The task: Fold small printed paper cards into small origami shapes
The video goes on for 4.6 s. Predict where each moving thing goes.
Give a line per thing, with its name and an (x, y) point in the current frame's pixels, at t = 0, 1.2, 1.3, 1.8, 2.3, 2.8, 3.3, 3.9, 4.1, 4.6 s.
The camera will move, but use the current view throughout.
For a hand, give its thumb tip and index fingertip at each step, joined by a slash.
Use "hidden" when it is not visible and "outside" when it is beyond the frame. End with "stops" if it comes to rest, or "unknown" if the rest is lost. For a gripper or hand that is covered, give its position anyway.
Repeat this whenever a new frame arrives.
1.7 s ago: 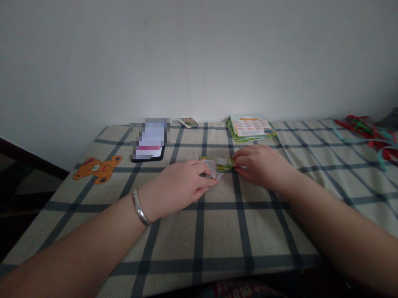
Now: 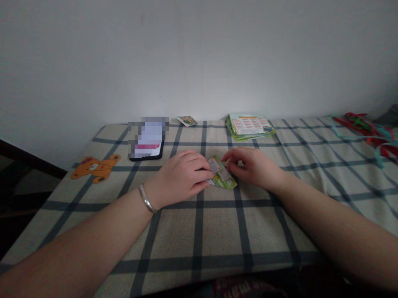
left hand: (208, 182)/(214, 178) (205, 176)/(209, 178) (207, 176)/(211, 178) (210, 181)/(211, 172) (211, 180)/(211, 170) (212, 180)/(209, 175) (211, 180)/(206, 176) (208, 175)/(204, 176) (207, 174)/(207, 170) (206, 175)/(209, 172)
right hand: (231, 166)/(223, 163) (223, 181)/(219, 177) (224, 181)/(220, 177) (221, 174)/(224, 173) (224, 174)/(224, 175) (224, 178)/(222, 176) (221, 180)/(216, 175) (220, 176)/(218, 176) stops

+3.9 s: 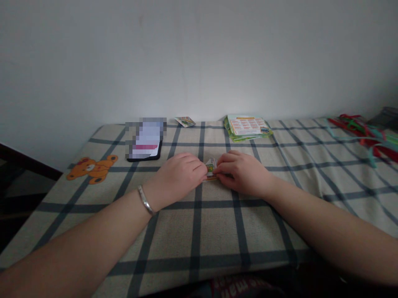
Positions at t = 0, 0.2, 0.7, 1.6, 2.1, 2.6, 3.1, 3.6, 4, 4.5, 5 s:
left hand: (206, 176)/(202, 177) (205, 174)/(205, 170) (204, 176)/(207, 172) (204, 173)/(210, 171) (203, 170)/(212, 164) (204, 172)/(211, 167) (202, 174)/(209, 172) (207, 176)/(214, 173) (208, 178)/(213, 174) (208, 177)/(214, 175) (203, 175)/(209, 176)
right hand: (218, 176)/(216, 177) (218, 174)/(217, 175) (219, 176)/(218, 177) (226, 165)/(227, 167) (216, 168)/(218, 170) (216, 167)/(220, 169) (217, 167)/(220, 169) (219, 166)/(220, 168) (224, 171)/(217, 174) (225, 173)/(218, 174) (228, 173)/(223, 176)

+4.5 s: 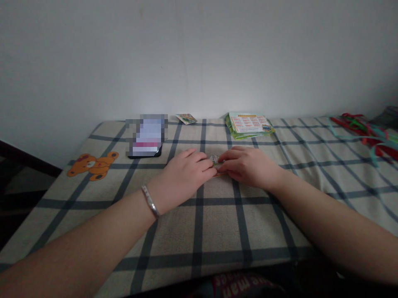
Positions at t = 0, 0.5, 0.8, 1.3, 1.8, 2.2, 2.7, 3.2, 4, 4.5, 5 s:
left hand: (210, 175)/(216, 173) (205, 172)/(211, 173) (202, 172)/(210, 173) (196, 173)/(205, 173) (193, 173)/(204, 176) (194, 172)/(200, 179) (200, 169)/(204, 171) (204, 171)/(212, 156) (204, 164)/(205, 162) stops
right hand: (227, 170)/(219, 172) (230, 171)/(225, 174) (235, 170)/(229, 173) (239, 168)/(232, 171) (243, 167)/(237, 171) (240, 158)/(237, 158) (227, 169)/(230, 165) (227, 164)/(228, 164) (227, 164)/(228, 164) (224, 166)/(224, 166) (224, 168)/(224, 166)

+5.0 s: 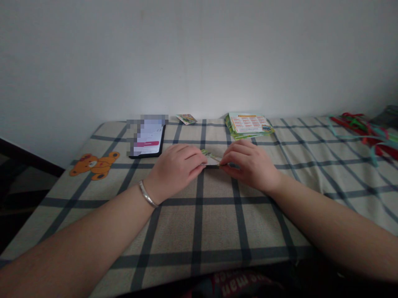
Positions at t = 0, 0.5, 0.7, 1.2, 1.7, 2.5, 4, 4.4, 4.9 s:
partly folded green printed paper card: (213, 160) (213, 161) (212, 164) (211, 173) (211, 172) (214, 168) (212, 167) stops
left hand: (203, 165)/(204, 164) (196, 159)/(201, 160) (194, 161)/(200, 162) (199, 164)/(203, 168) (204, 169)/(210, 170) (208, 174)/(207, 174) (206, 172)/(204, 173) (204, 171)/(209, 167) (203, 173)/(211, 175)
right hand: (223, 168)/(223, 166) (224, 164)/(222, 159) (224, 165)/(222, 160) (224, 172)/(221, 172) (223, 177)/(221, 176) (222, 175)/(223, 175) (218, 169)/(221, 171) (220, 168)/(221, 168) (221, 169)/(217, 170)

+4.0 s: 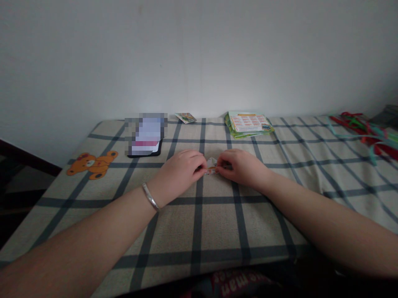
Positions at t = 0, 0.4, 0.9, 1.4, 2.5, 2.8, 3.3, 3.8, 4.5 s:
left hand: (206, 171)/(204, 172) (203, 170)/(209, 166) (203, 172)/(211, 174) (204, 172)/(211, 173) (199, 171)/(205, 177) (195, 171)/(201, 177) (193, 171)/(199, 178) (190, 170)/(196, 180) (204, 171)/(204, 165)

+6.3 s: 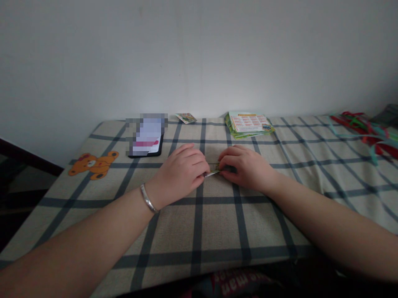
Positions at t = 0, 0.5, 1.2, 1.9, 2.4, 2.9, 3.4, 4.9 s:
partly folded green printed paper card: (213, 171) (212, 169) (213, 163) (212, 162) (211, 161) (213, 164) stops
left hand: (204, 173)/(207, 174) (208, 169)/(204, 172) (207, 164)/(207, 166) (209, 163)/(207, 167) (208, 163)/(206, 169) stops
right hand: (222, 171)/(221, 171) (220, 170)/(218, 169) (220, 167)/(220, 165) (223, 166)/(220, 164) (221, 165)/(218, 163) (219, 167)/(218, 167) stops

